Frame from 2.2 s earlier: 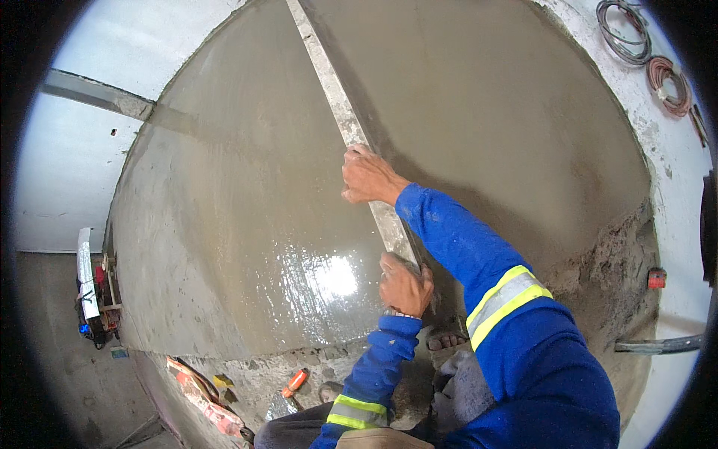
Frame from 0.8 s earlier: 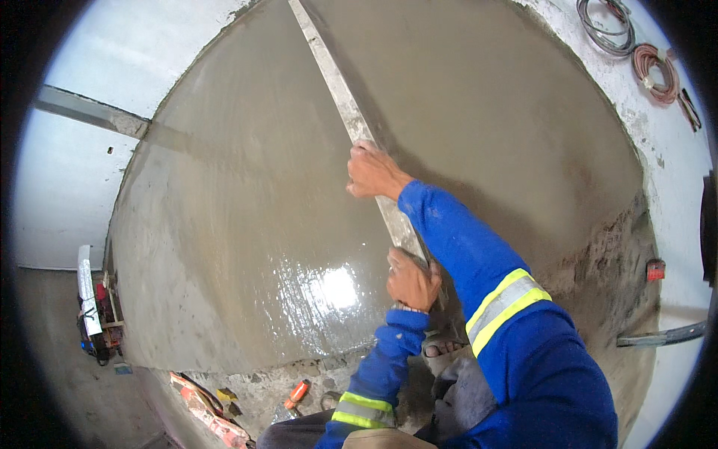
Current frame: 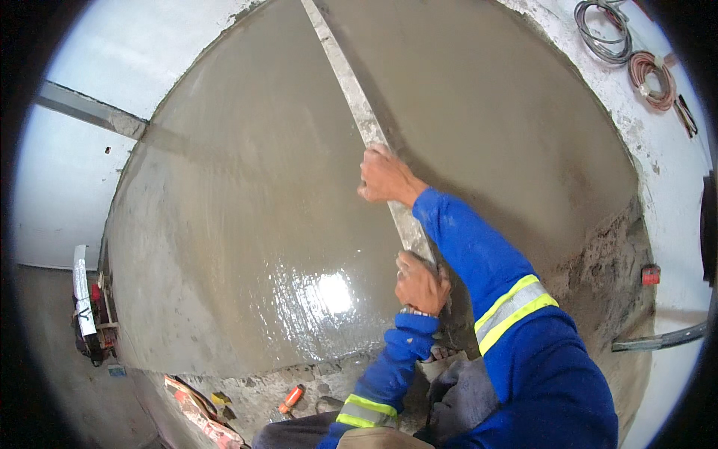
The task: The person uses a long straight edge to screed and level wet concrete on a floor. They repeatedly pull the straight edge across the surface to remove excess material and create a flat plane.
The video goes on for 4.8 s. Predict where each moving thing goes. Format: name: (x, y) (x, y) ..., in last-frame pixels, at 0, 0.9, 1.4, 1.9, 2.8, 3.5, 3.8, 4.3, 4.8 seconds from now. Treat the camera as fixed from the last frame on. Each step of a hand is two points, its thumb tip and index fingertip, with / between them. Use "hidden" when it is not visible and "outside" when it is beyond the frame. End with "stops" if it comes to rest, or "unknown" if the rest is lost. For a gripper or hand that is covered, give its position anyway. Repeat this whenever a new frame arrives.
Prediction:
long metal straight edge: (368, 126) (382, 120) (381, 127) (403, 164) (393, 113) (398, 143) (402, 137) (404, 126) (411, 123)
left hand: (438, 266)/(408, 256) (454, 261)/(420, 245) (391, 200)/(374, 183) (345, 268)/(335, 258) (394, 247)/(375, 232) (425, 185)/(392, 171) (426, 184)/(394, 171) (431, 179)/(398, 167) (437, 175)/(406, 162)
right hand: (363, 189)/(372, 177) (375, 182)/(385, 171) (445, 177)/(440, 150) (443, 270)/(449, 216) (426, 278)/(429, 232) (444, 287)/(446, 239) (444, 283)/(447, 236) (451, 279)/(456, 231) (457, 274)/(462, 226)

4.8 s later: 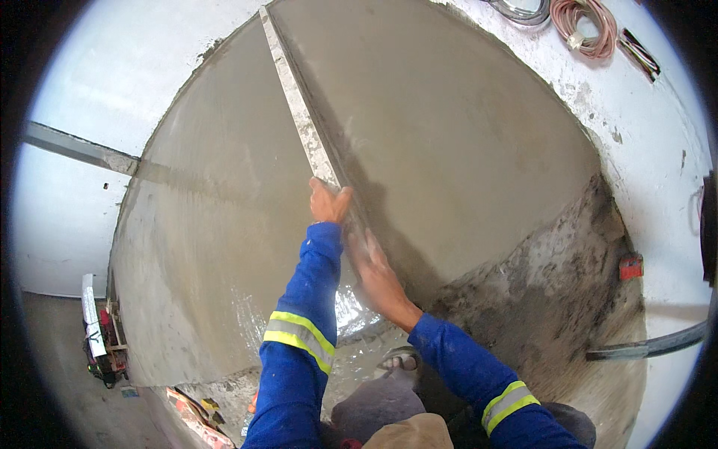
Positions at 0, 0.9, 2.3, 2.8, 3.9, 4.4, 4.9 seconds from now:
long metal straight edge: (315, 148) (326, 142) (339, 132) stops
left hand: (346, 191)/(318, 183) (358, 182)/(329, 174) (369, 171)/(339, 164) (366, 170)/(335, 164) stops
right hand: (364, 284)/(357, 238) (376, 279)/(369, 229) (387, 270)/(380, 217) (382, 271)/(380, 218) stops

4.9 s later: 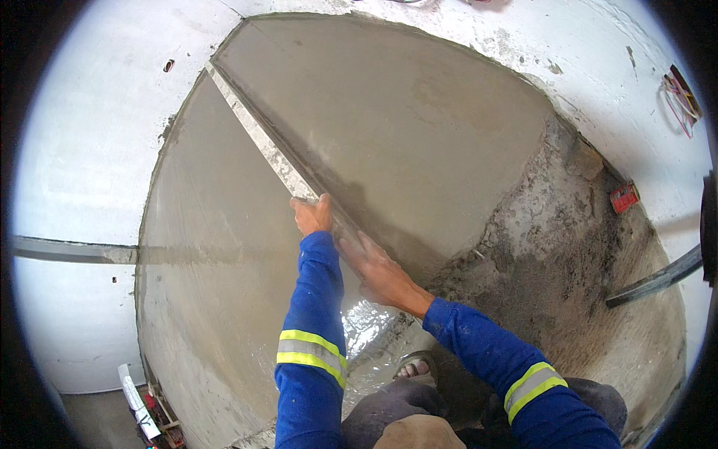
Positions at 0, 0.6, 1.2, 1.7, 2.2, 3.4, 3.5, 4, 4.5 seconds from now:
long metal straight edge: (289, 175) (286, 174) (284, 167) (280, 164) (279, 166) (285, 168) stops
left hand: (324, 196)/(298, 201) (327, 199)/(300, 201) (341, 187)/(304, 193) (351, 171)/(314, 180) stops
right hand: (366, 282)/(345, 239) (368, 286)/(347, 241) (382, 275)/(354, 234) (379, 255)/(361, 221) stops

